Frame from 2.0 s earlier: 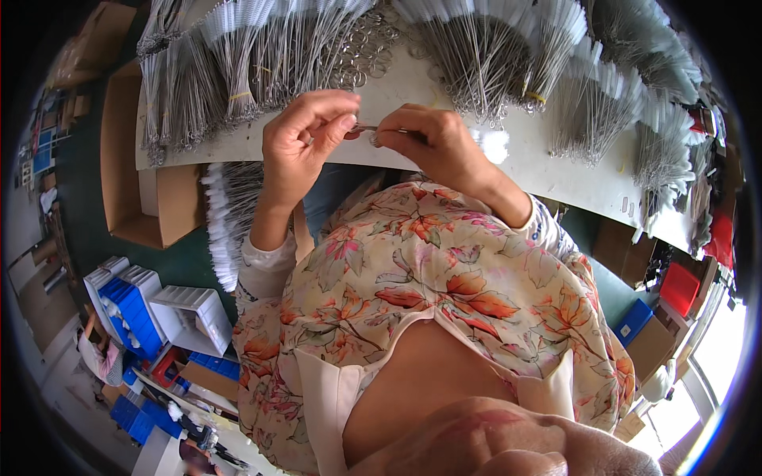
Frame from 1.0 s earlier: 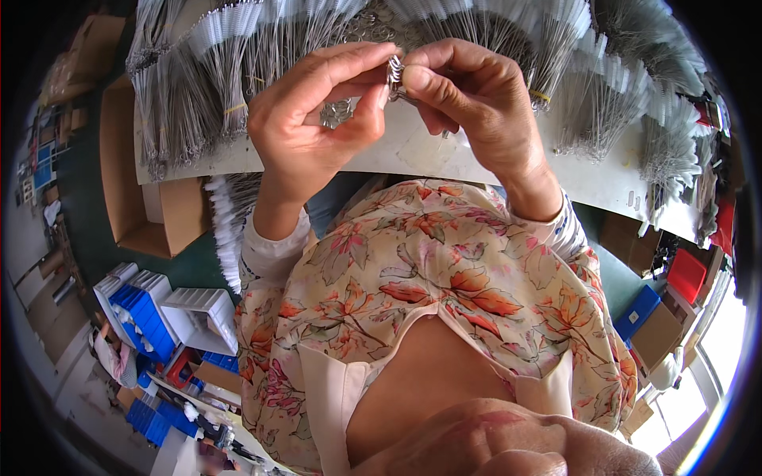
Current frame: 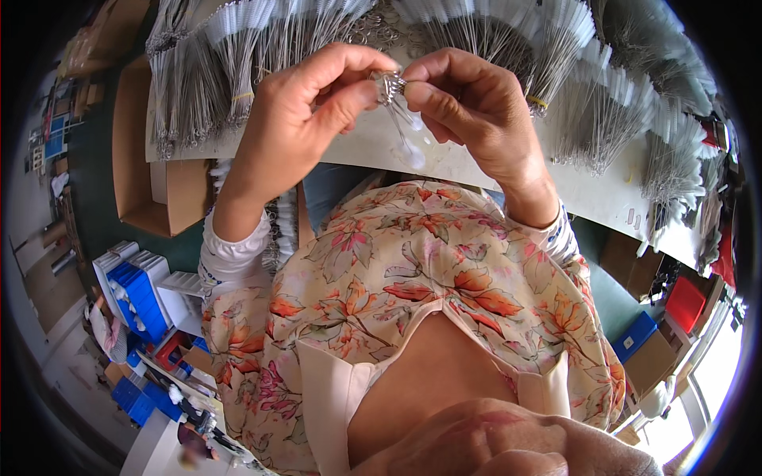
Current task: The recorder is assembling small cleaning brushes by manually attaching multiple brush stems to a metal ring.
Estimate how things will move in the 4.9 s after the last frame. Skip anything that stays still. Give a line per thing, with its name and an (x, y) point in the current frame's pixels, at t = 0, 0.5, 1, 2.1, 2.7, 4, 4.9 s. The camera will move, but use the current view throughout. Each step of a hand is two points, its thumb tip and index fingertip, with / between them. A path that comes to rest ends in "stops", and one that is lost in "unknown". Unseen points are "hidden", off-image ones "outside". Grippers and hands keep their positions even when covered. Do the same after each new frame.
metal ring with cleaning brushes: (395, 100) (325, 120) (216, 182) hidden hidden hidden hidden
left hand: (375, 79)/(386, 74) (295, 103)/(319, 91) (204, 179)/(214, 174) outside (175, 7)/(177, 11) outside (253, 24)/(276, 32)
right hand: (414, 91)/(405, 89) (353, 127)/(345, 115) (342, 144)/(336, 135) (452, 45)/(441, 34) outside outside (673, 43)/(677, 49)

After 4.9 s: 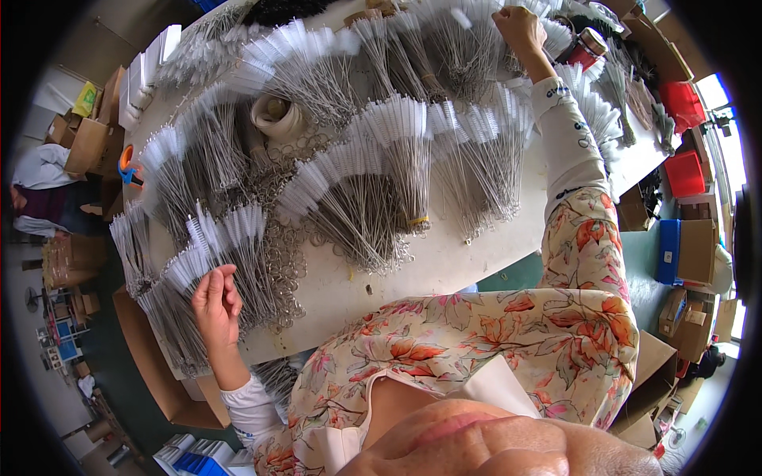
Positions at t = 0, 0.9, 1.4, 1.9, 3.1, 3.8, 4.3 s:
bunch of white wire brushes: (210, 244) (256, 180) (394, 246) (434, 247) (355, 240) (374, 259) (323, 264)
metal ring: hidden hidden hidden hidden (307, 230) (319, 263) (315, 263)
left hand: (215, 271)/(231, 267) (279, 223)/(279, 201) (375, 245)/(373, 237) (384, 282)/(378, 268) (296, 249)/(302, 243) (307, 281)/(308, 272) (305, 289)/(295, 276)
right hand: (497, 14)/(504, 14) (291, 121)/(277, 126) (373, 190)/(357, 200) (403, 268)/(401, 267) (350, 262)/(349, 260) (327, 303)/(322, 299) (315, 294)/(311, 295)

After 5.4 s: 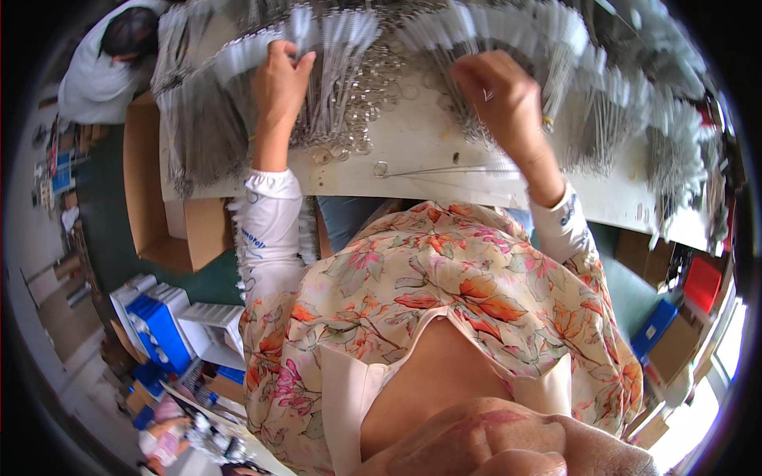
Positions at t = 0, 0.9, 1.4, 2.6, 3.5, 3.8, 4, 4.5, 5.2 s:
bunch of white wire brushes: (458, 170) (458, 170) (458, 170) (458, 170) (458, 170) (448, 170) (441, 170) (423, 171) (434, 144)
metal ring: (381, 170) (381, 170) (381, 170) hidden hidden hidden hidden (381, 166) (418, 117)
bunch of white wire brushes: hidden (623, 79) (643, 93) (435, 11) (462, 174) (464, 184) (494, 206) (506, 186) (456, 111)
left hand: (312, 54)/(294, 52) (203, 118)/(201, 124) (189, 124)/(191, 128) (438, 49)/(423, 23) (438, 189)/(353, 6) (452, 199)/(443, 174) (460, 189)/(458, 171) (380, 168)/(372, 168) (407, 124)/(417, 94)
right hand: (462, 72)/(465, 70) (619, 91)/(618, 85) (647, 98)/(643, 94) (455, 43)/(428, 28) (430, 103)/(424, 108) (461, 174)/(463, 178) (504, 184)/(502, 187) (447, 189)/(448, 185) (453, 118)/(438, 129)

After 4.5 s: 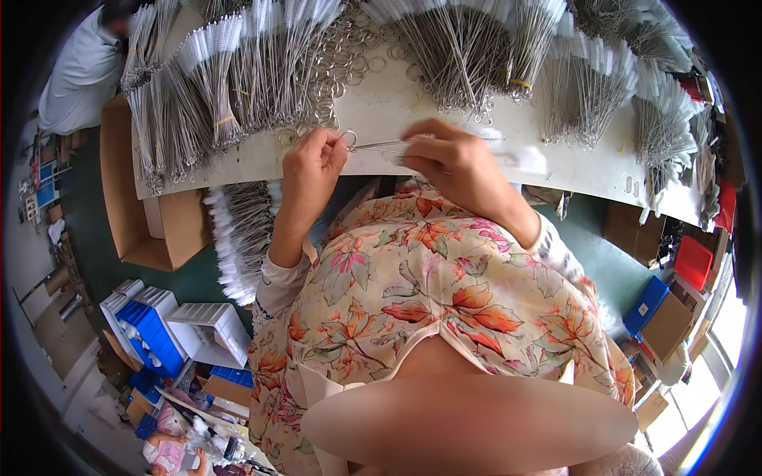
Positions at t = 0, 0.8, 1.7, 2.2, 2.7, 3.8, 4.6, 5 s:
bunch of white wire brushes: (393, 144) (397, 106) (324, 71) (284, 139) (187, 263) hidden hidden hidden
metal ring: (348, 140) (374, 87) (312, 54) (289, 89) (171, 185) hidden hidden hidden
bunch of white wire brushes: (482, 152) (415, 66) (334, 51) (279, 138) (186, 265) hidden hidden hidden
left hand: (347, 143)/(339, 144) (362, 84)/(369, 51) (304, 41)/(322, 31) (241, 112)/(263, 97) (143, 236)/(158, 220) (198, 158)/(210, 145) (183, 18)/(185, 21) unknown
right hand: (418, 159)/(419, 155) (411, 73)/(397, 88) (360, 50)/(346, 47) (302, 124)/(295, 117) (306, 151)/(305, 143) (360, 108)/(356, 105) outside unknown

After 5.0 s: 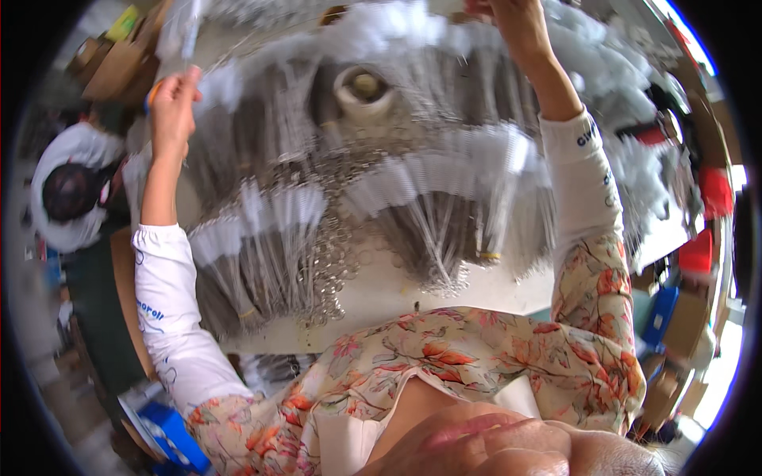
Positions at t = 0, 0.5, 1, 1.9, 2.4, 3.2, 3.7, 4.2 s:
bunch of white wire brushes: hidden (548, 88) (545, 63) (587, 28) (488, 48) (453, 147) (396, 304) (423, 299)
few thin white wire brushes: (190, 48) (221, 84) (178, 81) (185, 281) (204, 288) (261, 218) (396, 304) hidden
left hand: (195, 70)/(198, 85) (241, 100)/(239, 105) (185, 108)/(191, 103) (206, 304)/(209, 293) (218, 315)/(230, 300) (324, 263)/(314, 239) (399, 289)/(387, 284) (418, 387)/(406, 296)
right hand: outside (554, 90)/(555, 79) (550, 74)/(555, 67) (584, 26)/(587, 29) (488, 66)/(497, 61) (421, 154)/(385, 146) (398, 228)/(373, 234) (398, 305)/(399, 307)

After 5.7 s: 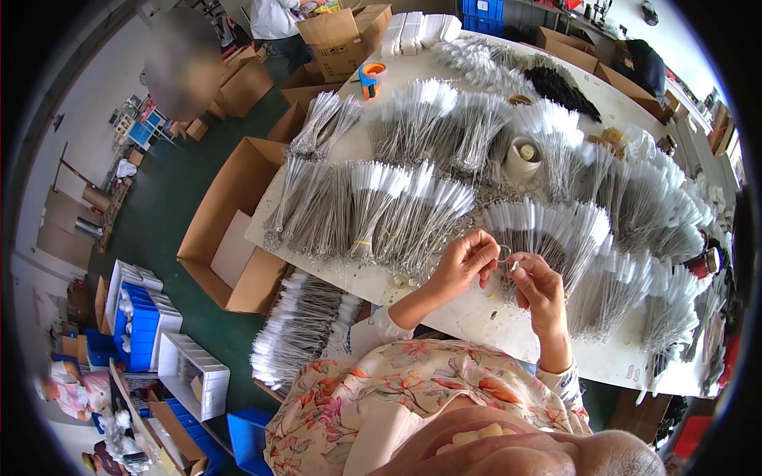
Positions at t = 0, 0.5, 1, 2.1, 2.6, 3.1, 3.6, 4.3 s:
bunch of white wire brushes: (514, 271) (491, 282) (522, 300) (496, 320) (487, 320) stops
metal ring: (502, 253) (490, 270) (485, 274) (444, 295) (436, 300) stops
left hand: (498, 250)/(496, 258) (484, 265)/(493, 256) (480, 267)/(488, 259) (422, 207)/(410, 199) (426, 212)/(417, 211) (420, 204)/(414, 203) (330, 202)/(317, 204) (302, 196)/(301, 199)
right hand: (520, 269)/(512, 268) (495, 286)/(495, 283) (489, 295)/(491, 287) (454, 302)/(454, 296) (530, 243)/(537, 242) (548, 239)/(551, 233) (648, 265)/(644, 255) (623, 274)/(624, 275)

